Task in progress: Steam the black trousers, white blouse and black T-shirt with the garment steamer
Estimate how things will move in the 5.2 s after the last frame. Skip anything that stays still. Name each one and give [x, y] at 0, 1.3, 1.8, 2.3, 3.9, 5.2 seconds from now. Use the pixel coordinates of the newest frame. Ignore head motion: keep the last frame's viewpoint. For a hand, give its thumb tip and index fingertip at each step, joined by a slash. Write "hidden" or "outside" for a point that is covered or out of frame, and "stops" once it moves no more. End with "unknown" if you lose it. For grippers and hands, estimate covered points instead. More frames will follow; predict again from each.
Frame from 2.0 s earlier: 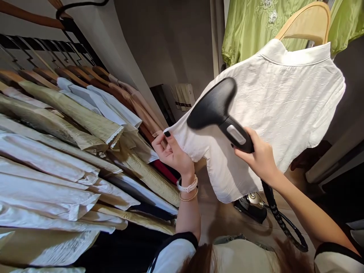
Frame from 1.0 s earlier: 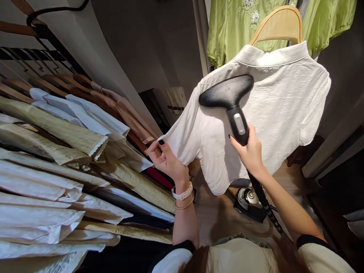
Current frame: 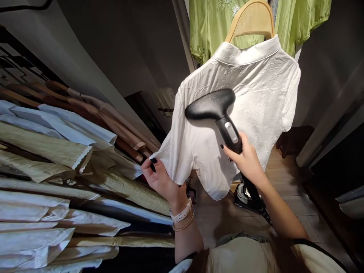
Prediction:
black garment steamer head: [218, 112] [213, 137] [207, 143] [218, 120] [240, 116] [264, 97]
white blouse: [236, 114] [236, 106] [232, 107] [233, 112] [225, 120] [221, 123]
left hand: [157, 159]/[156, 159] [167, 158]/[165, 158] [161, 159]/[158, 159] [166, 157]/[163, 158] [222, 161]/[217, 158] [231, 182]/[225, 178]
right hand: [223, 146]/[229, 137] [217, 167]/[223, 160] [211, 172]/[216, 164] [219, 153]/[226, 143] [239, 145]/[247, 137] [255, 137]/[264, 130]

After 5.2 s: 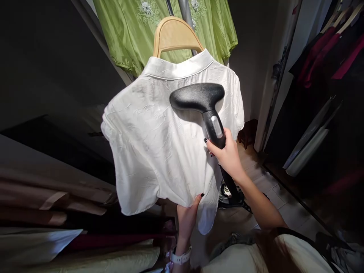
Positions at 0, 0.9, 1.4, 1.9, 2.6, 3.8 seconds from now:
black garment steamer head: [205, 106] [204, 112] [205, 131] [191, 137] [185, 179] [203, 165]
white blouse: [176, 136] [165, 143] [160, 137] [168, 132] [178, 125] [191, 113]
left hand: [201, 193]/[195, 192] [195, 203]/[187, 201] [175, 206]/[169, 209] unknown
right hand: [207, 144]/[214, 135] [221, 139]/[220, 126] [227, 150]/[222, 136] [217, 153]/[210, 140] [211, 180]/[201, 173] [212, 194]/[214, 184]

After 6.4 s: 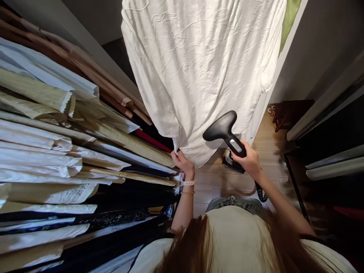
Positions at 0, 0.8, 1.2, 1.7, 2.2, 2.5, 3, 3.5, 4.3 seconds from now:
black garment steamer head: [225, 132] [179, 116] [182, 140] [186, 135] [196, 145] [197, 150] [229, 148] [272, 146] [329, 98]
white blouse: [208, 68] [200, 74] [200, 86] [197, 92] [193, 92] [190, 93] [203, 76] [212, 59] [225, 67]
left hand: [179, 151]/[181, 153] [156, 181]/[155, 177] [181, 178]/[173, 178] [186, 184]/[177, 177] [190, 189]/[181, 180] [190, 190]/[182, 181] [178, 173]/[176, 173] unknown
right hand: [233, 152]/[237, 143] [206, 136]/[202, 122] [206, 147]/[201, 135] [208, 148]/[204, 136] [217, 157]/[212, 147] [218, 161]/[212, 150] [240, 165]/[241, 155] [277, 169]/[284, 161] [334, 124]/[343, 116]

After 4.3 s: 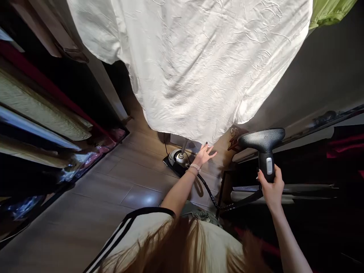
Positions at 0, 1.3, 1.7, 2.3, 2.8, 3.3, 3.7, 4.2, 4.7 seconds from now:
black garment steamer head: [264, 146] [240, 139] [232, 146] [225, 146] [229, 132] [223, 129] [237, 90] [243, 83] [225, 137]
white blouse: [196, 57] [212, 69] [204, 73] [185, 75] [190, 74] [180, 69] [182, 61] [188, 53] [199, 52]
left hand: [209, 144]/[206, 143] [221, 169]/[217, 170] [218, 167]/[215, 168] [211, 165]/[211, 165] [211, 165]/[210, 165] [212, 165]/[209, 167] [209, 164]/[209, 162] [212, 166]/[211, 165] [216, 165]/[214, 166]
right hand: [258, 170]/[266, 165] [239, 164]/[250, 154] [236, 167]/[244, 157] [235, 165]/[240, 155] [238, 153]/[244, 142] [233, 149]/[239, 137] [246, 121]/[256, 107] [246, 118]/[259, 105] [227, 158]/[235, 150]

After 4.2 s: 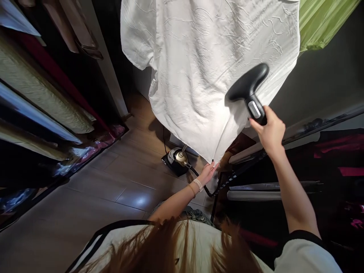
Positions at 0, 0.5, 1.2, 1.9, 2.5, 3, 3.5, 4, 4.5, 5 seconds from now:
black garment steamer head: [249, 89] [230, 135] [257, 110] [259, 71] [231, 106] [215, 135] [227, 118] [244, 96] [217, 128] [217, 137]
left hand: [215, 161]/[214, 160] [219, 161]/[216, 162] [212, 154]/[209, 152] [214, 160]/[211, 161] [212, 162]/[207, 165] unknown
right hand: [250, 118]/[261, 108] [231, 153]/[238, 147] [247, 134]/[256, 130] [240, 99]/[246, 103] [220, 122]/[224, 128] [205, 147]/[211, 153] unknown

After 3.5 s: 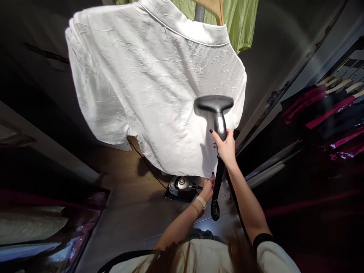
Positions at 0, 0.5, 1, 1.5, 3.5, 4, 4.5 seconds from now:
black garment steamer head: [211, 136] [216, 114] [206, 146] [210, 154] [193, 143] [192, 162] [195, 103]

